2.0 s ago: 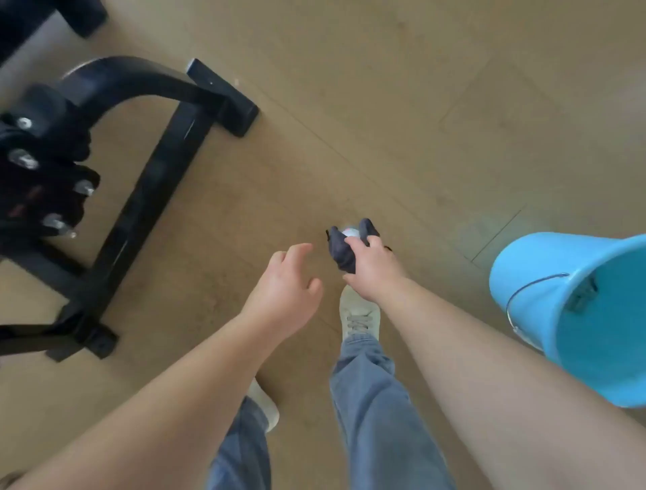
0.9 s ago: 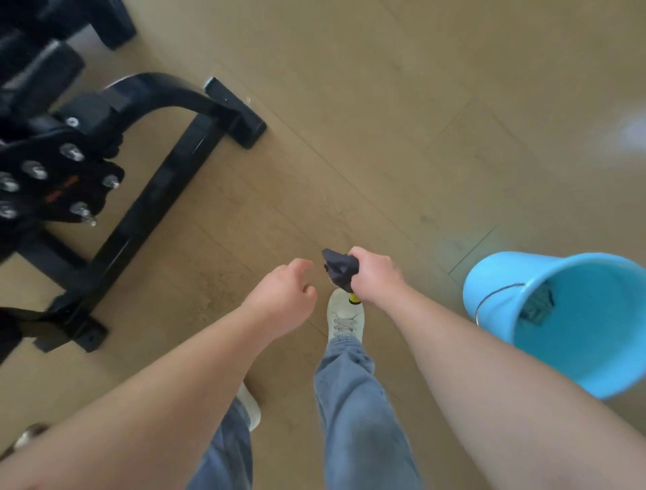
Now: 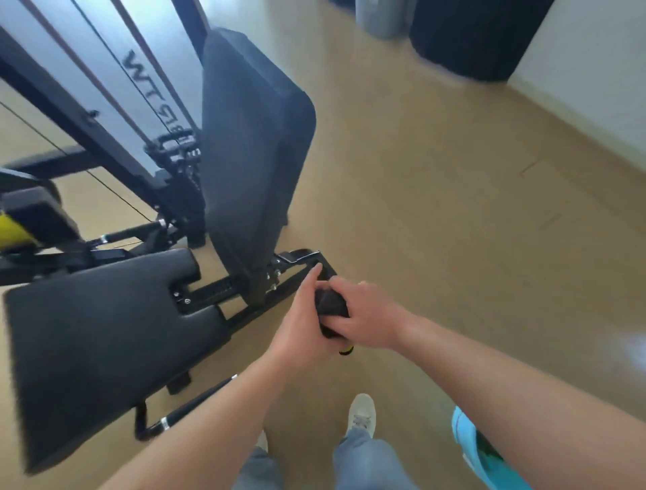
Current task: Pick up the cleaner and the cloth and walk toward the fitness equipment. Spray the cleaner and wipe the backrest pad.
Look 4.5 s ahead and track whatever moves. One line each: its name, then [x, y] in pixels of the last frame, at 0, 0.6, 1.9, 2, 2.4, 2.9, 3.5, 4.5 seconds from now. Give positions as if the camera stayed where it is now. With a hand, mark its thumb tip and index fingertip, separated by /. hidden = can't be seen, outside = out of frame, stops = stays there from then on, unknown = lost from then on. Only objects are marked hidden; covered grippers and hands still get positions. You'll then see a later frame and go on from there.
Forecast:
dark gray and yellow cloth: [332, 311] [138, 301] [139, 178] [133, 177] [119, 170] [129, 154] [161, 142] [214, 147]
white spray bottle with teal label: hidden [143, 374] [196, 215] [191, 211] [156, 203] [146, 200] [180, 157] [244, 208]
left hand: [352, 341]/[319, 265] [144, 301]/[120, 279] [139, 159]/[153, 177] [140, 152]/[159, 177] [140, 156]/[150, 166] [125, 130]/[156, 154] [133, 109]/[166, 124] [191, 106]/[203, 117]
right hand: [322, 317]/[311, 290] [171, 281]/[160, 287] [164, 224]/[184, 191] [156, 213]/[178, 183] [111, 197]/[141, 151] [123, 189]/[124, 145] [141, 133]/[184, 99] [208, 180]/[248, 147]

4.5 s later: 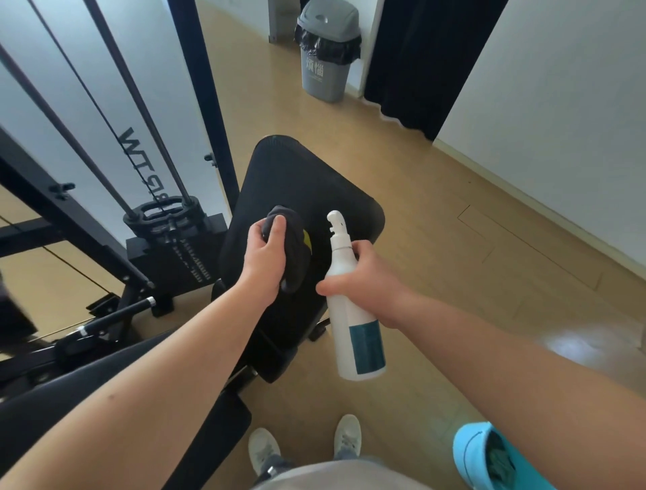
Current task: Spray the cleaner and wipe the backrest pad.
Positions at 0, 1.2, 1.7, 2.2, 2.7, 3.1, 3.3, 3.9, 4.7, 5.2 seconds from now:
dark gray and yellow cloth: [293, 248] [250, 242] [329, 261] [350, 226] [319, 179] [283, 179] [290, 188] [288, 182] [279, 212] [263, 208]
white spray bottle with teal label: [352, 311] [294, 290] [380, 342] [386, 321] [326, 257] [314, 254] [321, 257] [317, 242] [316, 262] [322, 263]
left hand: [279, 215]/[276, 218] [250, 233]/[243, 238] [341, 274]/[333, 276] [376, 244]/[349, 198] [318, 180]/[299, 147] [258, 145]/[246, 133] [283, 172]/[271, 161] [300, 181]/[283, 146] [303, 193]/[281, 161] [307, 197]/[291, 161]
right hand: [319, 289]/[341, 252] [259, 269]/[284, 235] [345, 311]/[358, 271] [348, 294]/[354, 242] [297, 231]/[310, 184] [289, 225]/[308, 182] [295, 229]/[312, 189] [292, 221]/[314, 171] [290, 243]/[311, 188] [298, 246]/[313, 192]

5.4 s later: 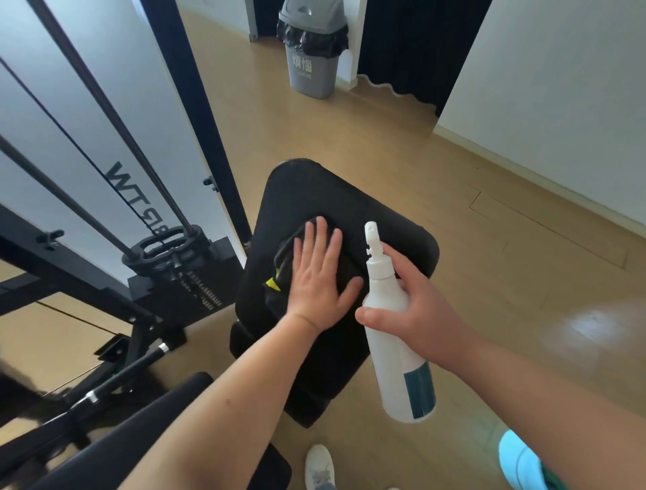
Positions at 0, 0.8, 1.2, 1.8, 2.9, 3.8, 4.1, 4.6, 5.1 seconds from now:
dark gray and yellow cloth: [301, 275] [318, 260] [375, 305] [365, 383] [241, 351] [244, 382] [264, 394] [262, 427] [232, 386]
white spray bottle with teal label: [396, 336] [466, 367] [546, 438] [454, 448] [300, 349] [342, 410] [382, 445] [374, 461] [306, 403]
left hand: [354, 272]/[335, 225] [364, 232]/[332, 198] [431, 277]/[382, 243] [347, 320]/[347, 302] [251, 327]/[237, 300] [240, 349]/[245, 322] [259, 362]/[261, 337] [251, 389]/[251, 364] [222, 363]/[222, 341]
right hand: [355, 311]/[366, 238] [421, 335]/[431, 263] [496, 408]/[489, 310] [404, 424]/[407, 333] [256, 330]/[275, 290] [295, 403]/[305, 354] [331, 436]/[339, 388] [323, 452]/[333, 401] [266, 395]/[278, 357]

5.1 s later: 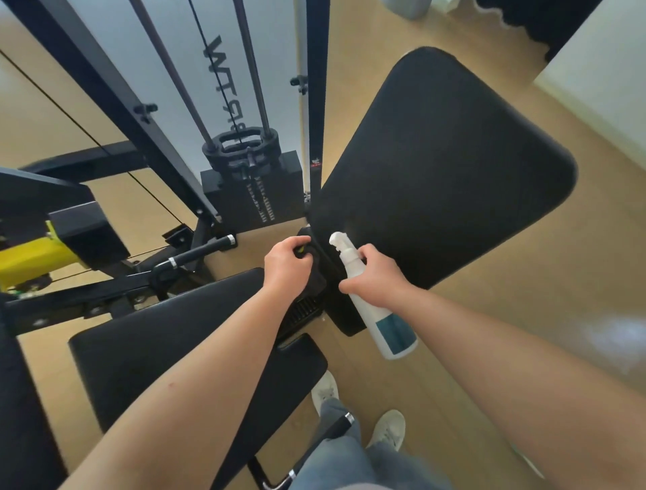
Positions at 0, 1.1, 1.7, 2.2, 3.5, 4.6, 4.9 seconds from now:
dark gray and yellow cloth: [311, 273] [314, 277] [358, 285] [394, 320] [410, 190] [351, 174] [329, 217]
white spray bottle with teal label: [376, 303] [399, 357] [444, 386] [489, 415] [500, 266] [408, 231] [386, 245]
left hand: [305, 251]/[306, 232] [302, 235]/[308, 228] [365, 251]/[374, 247] [382, 267]/[397, 260] [436, 165]/[398, 136] [398, 151]/[371, 118] [350, 193]/[326, 175]
right hand: [342, 287]/[355, 259] [359, 336]/[375, 312] [400, 364]/[407, 331] [438, 384]/[445, 341] [466, 218]/[484, 171] [378, 195]/[393, 154] [356, 210]/[371, 177]

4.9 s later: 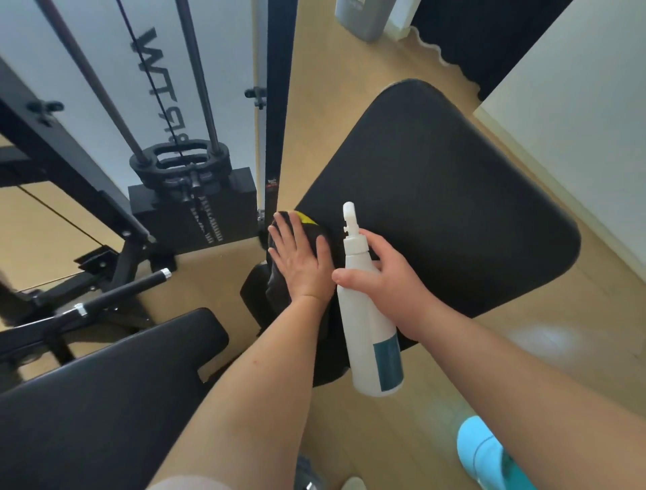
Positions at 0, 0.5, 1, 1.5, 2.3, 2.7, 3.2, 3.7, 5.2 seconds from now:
dark gray and yellow cloth: [293, 263] [302, 246] [337, 322] [342, 291] [387, 281] [375, 356] [382, 331] [348, 365] [303, 346]
white spray bottle with teal label: [368, 313] [376, 322] [441, 364] [486, 371] [533, 391] [534, 405] [551, 401] [510, 443] [394, 405]
left hand: [318, 235]/[290, 211] [354, 225]/[334, 186] [383, 291]/[345, 264] [370, 255]/[337, 227] [463, 259]/[419, 208] [412, 325]/[371, 296] [438, 311]/[419, 274] [367, 334]/[337, 317] [337, 325]/[309, 309]
right hand: [332, 270]/[348, 226] [340, 279]/[351, 236] [403, 313]/[398, 276] [447, 319]/[440, 275] [503, 349]/[475, 290] [506, 361]/[480, 298] [522, 355]/[496, 294] [462, 393]/[453, 335] [351, 359]/[360, 311]

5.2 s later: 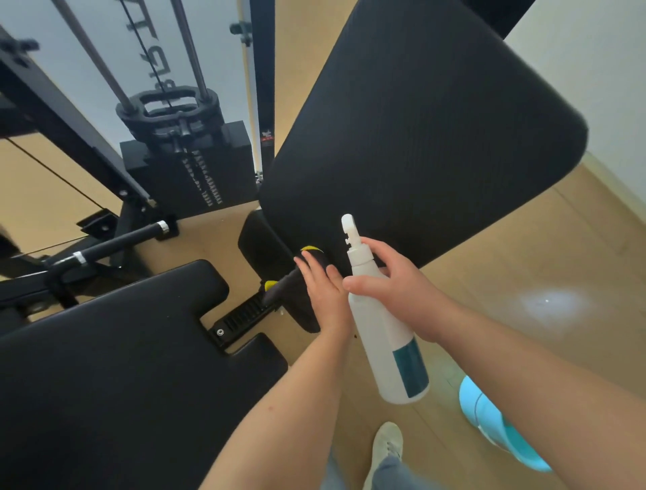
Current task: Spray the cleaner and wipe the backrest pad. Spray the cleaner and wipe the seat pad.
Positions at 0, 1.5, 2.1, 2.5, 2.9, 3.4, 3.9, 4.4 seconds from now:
dark gray and yellow cloth: [298, 283] [224, 334] [240, 329] [239, 331] [223, 313] [210, 302] [230, 252] [265, 245]
white spray bottle with teal label: [385, 323] [287, 322] [339, 375] [331, 382] [278, 334] [286, 332] [308, 316] [327, 296]
left hand: [331, 261]/[303, 247] [217, 305]/[223, 327] [241, 307]/[235, 325] [242, 314]/[230, 329] [215, 301]/[213, 311] [195, 286]/[202, 297] [216, 236]/[222, 239] [314, 256]/[274, 226]
right hand: [341, 280]/[351, 237] [249, 293]/[267, 273] [303, 343]/[315, 327] [295, 355]/[305, 337] [244, 309]/[254, 282] [250, 313]/[261, 298] [268, 282]/[280, 254] [286, 263]/[293, 232]

